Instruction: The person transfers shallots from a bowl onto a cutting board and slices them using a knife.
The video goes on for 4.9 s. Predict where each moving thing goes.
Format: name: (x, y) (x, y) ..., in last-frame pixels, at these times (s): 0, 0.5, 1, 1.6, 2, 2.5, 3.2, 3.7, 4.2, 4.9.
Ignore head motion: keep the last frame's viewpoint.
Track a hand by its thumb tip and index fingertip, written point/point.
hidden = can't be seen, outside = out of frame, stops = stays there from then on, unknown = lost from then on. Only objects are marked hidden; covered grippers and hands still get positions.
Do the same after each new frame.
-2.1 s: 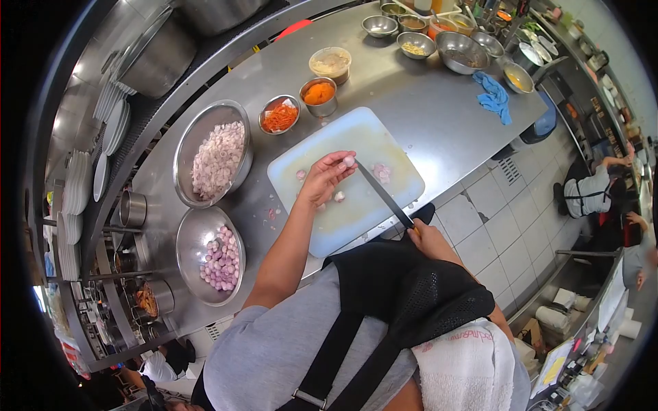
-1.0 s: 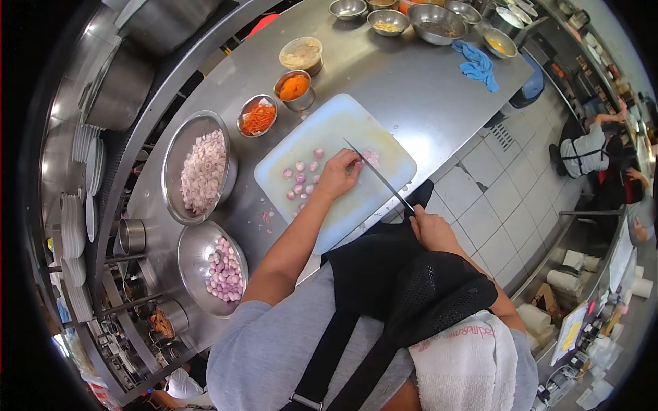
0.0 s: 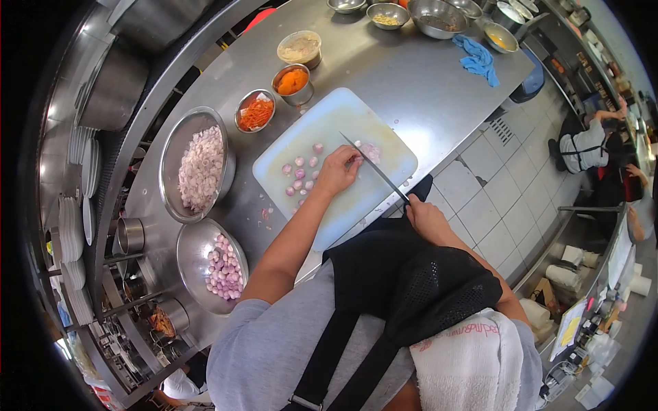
left hand: (360, 159)/(358, 153) (359, 160)/(359, 152) (347, 154)/(345, 146) (355, 158)/(355, 152) (355, 157)/(357, 152) (352, 156)/(355, 152) (352, 156)/(354, 153) (352, 158)/(355, 152) (357, 161)/(355, 149) (351, 157)/(355, 154)

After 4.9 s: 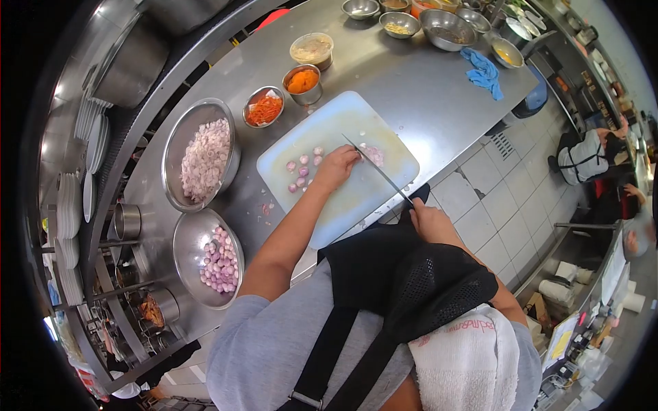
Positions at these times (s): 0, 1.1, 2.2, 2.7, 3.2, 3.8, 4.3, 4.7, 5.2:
left hand: (355, 158)/(359, 155) (353, 158)/(357, 154) (354, 157)/(356, 155) (354, 157)/(356, 154) (354, 158)/(356, 154) (353, 157)/(356, 154) (351, 160)/(352, 156) (356, 161)/(352, 151) (379, 163)/(388, 159)
right hand: (411, 209)/(416, 206) (403, 206)/(409, 203) (413, 215)/(420, 212) (409, 209)/(416, 207) (405, 206)/(411, 204) (408, 211)/(415, 209) (400, 198)/(404, 195) (410, 199)/(416, 197) (428, 206)/(432, 194)

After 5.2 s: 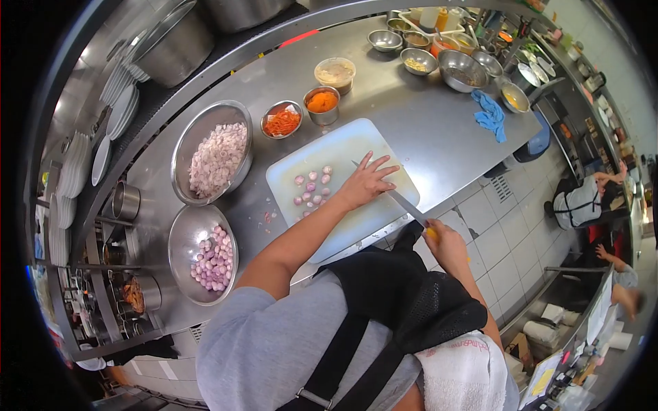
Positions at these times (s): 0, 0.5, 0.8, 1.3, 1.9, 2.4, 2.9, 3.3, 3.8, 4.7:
long knife with yellow handle: (404, 203) (417, 215) (383, 219) (387, 211) (388, 213) (382, 206) (382, 209) (380, 208) (386, 200) (386, 210)
peeled shallot: (327, 170) (328, 165) (328, 163) (353, 178) (359, 185) (357, 184) (357, 185) (357, 186) (356, 187) (362, 187)
left hand: (384, 188)/(393, 185) (344, 166)/(345, 154) (332, 167)/(331, 157) (357, 182)/(355, 170) (361, 187)/(362, 181) (359, 186)/(360, 180) (358, 187)/(358, 180) (358, 188)/(358, 180) (359, 191)/(356, 181) (360, 190)/(362, 186)
right hand: (425, 233)/(430, 222) (442, 255)/(446, 245) (404, 243)/(407, 237) (400, 237)/(404, 233) (405, 244)/(410, 238) (400, 235)/(404, 230) (399, 235)/(403, 231) (397, 233)/(401, 230) (400, 228)/(403, 224) (403, 237)/(408, 233)

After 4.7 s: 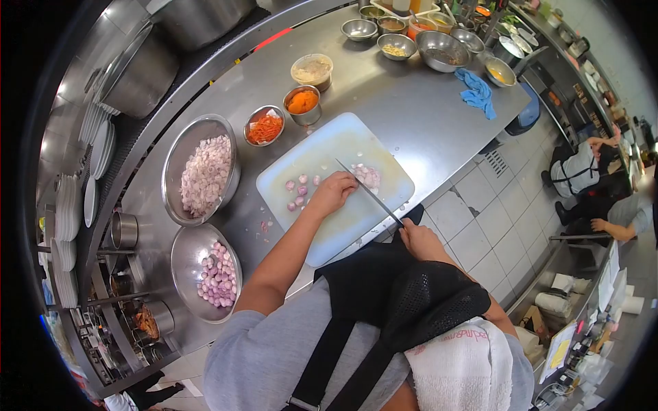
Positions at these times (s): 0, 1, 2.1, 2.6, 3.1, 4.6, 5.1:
long knife with yellow handle: (381, 204) (375, 201) (376, 200) (373, 200) (378, 203) (369, 200) (369, 198)
left hand: (352, 188)/(354, 184) (349, 188)/(352, 185) (342, 185)/(340, 177) (350, 188)/(352, 185) stops
right hand: (402, 230)/(407, 225) (394, 224)/(399, 222) (394, 222)/(402, 221) (393, 226)/(399, 224) (397, 227)/(404, 225) (387, 221)/(394, 219) (389, 221)/(395, 218)

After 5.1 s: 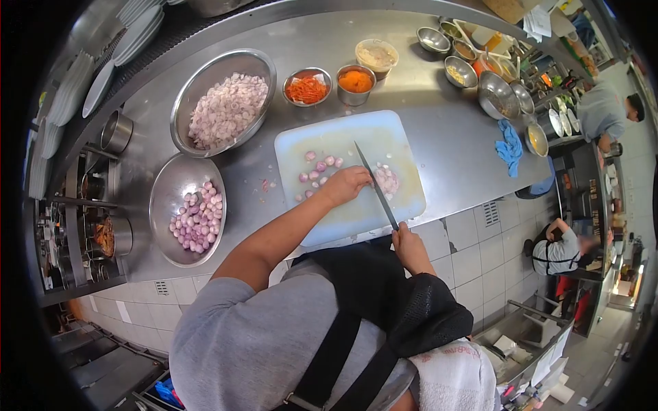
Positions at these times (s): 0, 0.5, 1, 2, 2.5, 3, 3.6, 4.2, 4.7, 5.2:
long knife with yellow handle: (383, 201) (387, 208) (388, 210) (388, 211) (392, 212) (390, 211) (408, 192) (440, 219) (434, 214) (395, 222)
left hand: (365, 183)/(370, 181) (363, 182)/(368, 180) (362, 181)/(369, 179) (364, 181)/(368, 180) (364, 182)/(369, 181) (364, 180)/(368, 179) (359, 165)/(363, 159) (409, 191)/(407, 171) (399, 181)/(384, 156) (397, 172)/(390, 156)
right hand: (394, 231)/(400, 230) (396, 235)/(401, 235) (399, 240)/(405, 240) (399, 240)/(405, 241) (404, 240)/(411, 242) (401, 240)/(406, 241) (420, 223)/(427, 214) (455, 244)/(461, 230) (446, 232)/(439, 228) (405, 234)/(397, 232)

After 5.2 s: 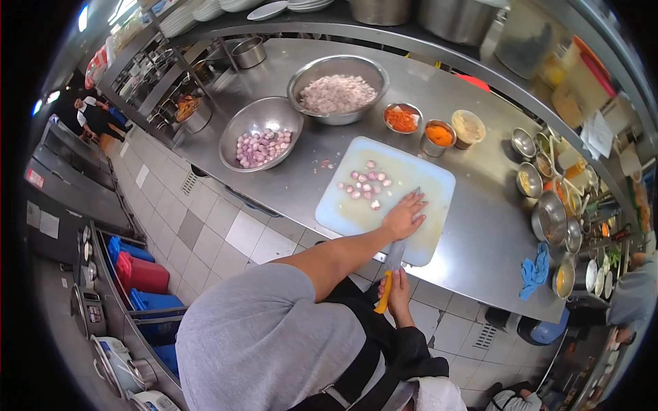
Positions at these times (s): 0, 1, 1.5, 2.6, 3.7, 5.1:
peeled shallot: (387, 183) (387, 183) (388, 184) (404, 213) (402, 200) (405, 213)
left hand: (424, 215)/(427, 200) (347, 75)/(350, 71) (384, 186)/(391, 179) (402, 218)/(413, 215) (401, 208)/(409, 199) (401, 214)/(404, 215)
right hand: (396, 268)/(392, 265) (384, 272)/(389, 269) (395, 281)/(393, 280) (392, 276)/(400, 274) (389, 272)/(393, 270) (383, 276)/(390, 278)

